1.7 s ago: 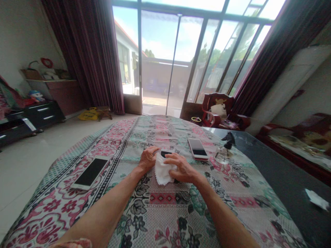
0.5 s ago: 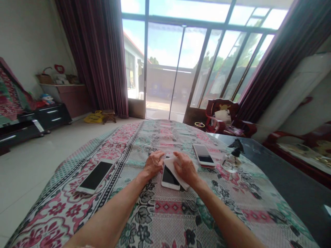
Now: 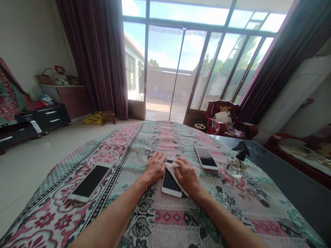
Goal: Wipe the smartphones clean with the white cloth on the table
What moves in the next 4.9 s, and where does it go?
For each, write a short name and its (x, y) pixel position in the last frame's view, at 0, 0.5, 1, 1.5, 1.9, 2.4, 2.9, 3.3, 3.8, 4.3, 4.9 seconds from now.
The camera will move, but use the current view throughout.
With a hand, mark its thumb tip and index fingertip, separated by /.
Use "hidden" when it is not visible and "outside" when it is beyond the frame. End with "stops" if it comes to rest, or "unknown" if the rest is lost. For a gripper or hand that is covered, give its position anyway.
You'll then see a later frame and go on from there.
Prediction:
white cloth: (174, 174) (175, 179) (170, 180) (171, 185) (171, 179) (169, 181) (170, 182) (168, 184) stops
white smartphone: (171, 180) (169, 185) (167, 186) (167, 187) (168, 187) (167, 188) (168, 189) (168, 190) stops
left hand: (163, 163)/(167, 157) (164, 164)/(167, 161) (160, 164)/(165, 165) (161, 168)/(167, 167) (161, 168)/(167, 167) (161, 166)/(166, 166) (158, 163)/(165, 162) stops
right hand: (177, 167)/(174, 163) (177, 171)/(175, 166) (170, 175)/(167, 175) (169, 177)/(167, 182) (169, 170)/(165, 170) (170, 174)/(164, 172) (170, 171)/(166, 166) (166, 172)/(166, 169) (167, 175)/(164, 171) (168, 171)/(166, 168) (168, 175)/(165, 172)

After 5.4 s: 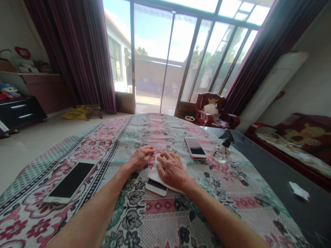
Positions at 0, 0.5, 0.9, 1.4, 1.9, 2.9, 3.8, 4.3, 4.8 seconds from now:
white cloth: (158, 175) (159, 189) (159, 175) (159, 185) (156, 192) (160, 177) (159, 176) (158, 174) (159, 189)
white smartphone: (157, 182) (157, 172) (158, 182) (158, 177) (161, 167) (159, 177) (162, 183) (162, 184) (157, 169)
right hand: (159, 166)/(157, 162) (157, 177)/(154, 174) (159, 165)/(156, 161) (159, 173)/(154, 169) (155, 179)/(150, 177) (163, 168)/(158, 162) (162, 168)/(152, 163) (161, 166)/(152, 159) (161, 176)/(150, 173)

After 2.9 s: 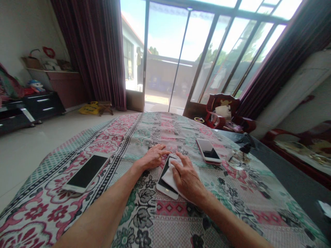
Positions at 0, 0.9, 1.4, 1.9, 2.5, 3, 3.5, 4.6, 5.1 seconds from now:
white cloth: (171, 178) (170, 176) (169, 175) (170, 190) (170, 192) (168, 191) (171, 206) (174, 195) (173, 172)
white smartphone: (169, 178) (171, 184) (171, 185) (167, 169) (167, 167) (168, 166) (172, 170) (172, 162) (172, 173)
right hand: (175, 168)/(169, 162) (173, 168)/(163, 162) (172, 166)/(163, 159) (172, 177)/(161, 172) (174, 181)/(162, 175) (171, 180)/(160, 175) (174, 195)/(160, 187) (171, 188)/(162, 177) (172, 162)/(167, 157)

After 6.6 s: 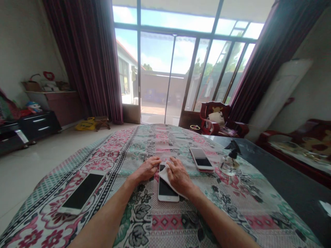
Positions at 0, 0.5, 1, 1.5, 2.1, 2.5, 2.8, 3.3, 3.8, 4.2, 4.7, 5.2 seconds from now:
white cloth: (168, 178) (166, 179) (168, 177) (169, 178) (170, 180) (171, 177) (174, 183) (176, 181) (175, 177) (175, 180) (173, 181) (173, 178)
right hand: (169, 169)/(166, 164) (167, 169)/(163, 166) (169, 167)/(166, 163) (170, 169)/(167, 165) (171, 169)/(167, 169) (173, 167)/(170, 168) (174, 172)/(171, 174) (175, 170)/(173, 174) (174, 166)/(172, 167) (175, 169)/(173, 171) (171, 169)/(170, 172) (172, 168)/(169, 167)

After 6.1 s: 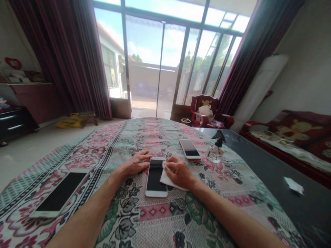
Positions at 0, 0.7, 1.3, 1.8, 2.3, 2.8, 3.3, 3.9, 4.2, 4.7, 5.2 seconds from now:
white cloth: (168, 178) (168, 183) (163, 171) (163, 180) (158, 182) (159, 178) (158, 175) (166, 169) stops
white smartphone: (157, 177) (157, 177) (157, 178) (157, 179) (156, 179) (156, 178) (156, 180) (156, 169) (158, 168) (159, 163) (159, 163)
left hand: (149, 163)/(154, 158) (150, 164)/(153, 158) (149, 164)/(154, 158) (149, 164)/(154, 158) (149, 164)/(152, 157) (148, 163)/(150, 158) (149, 186)/(149, 164) (142, 176)/(144, 158) (150, 180)/(146, 161) (149, 174)/(147, 155) (151, 173)/(147, 154)
right hand: (166, 168)/(162, 168) (166, 170)/(163, 170) (162, 161)/(159, 162) (159, 170)/(155, 169) (155, 172)/(152, 172) (157, 169)/(153, 166) (158, 167)/(154, 163) (169, 160)/(166, 158) (170, 160)/(167, 158) (167, 159)/(166, 157) (168, 160)/(163, 158)

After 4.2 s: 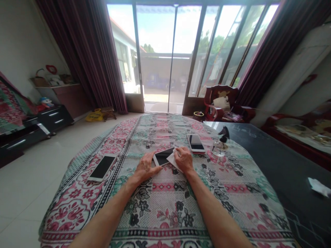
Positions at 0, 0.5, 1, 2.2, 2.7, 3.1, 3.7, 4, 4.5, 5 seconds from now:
white cloth: (173, 158) (172, 160) (172, 159) (171, 158) (163, 161) (161, 160) (161, 162) (161, 165) stops
white smartphone: (166, 157) (167, 153) (167, 153) (167, 153) (169, 153) stops
left hand: (160, 165)/(157, 151) (159, 161)/(158, 147) (160, 161)/(158, 146) (161, 160)/(158, 149) (156, 161)/(157, 150) stops
right hand: (176, 151)/(174, 150) (174, 151)/(173, 149) (175, 151)/(171, 150) (173, 150)/(172, 150) (162, 152)/(160, 152) (161, 153)/(159, 150) (159, 154)/(157, 152) (160, 158)/(156, 157) (159, 156)/(156, 153) (159, 157)/(156, 157)

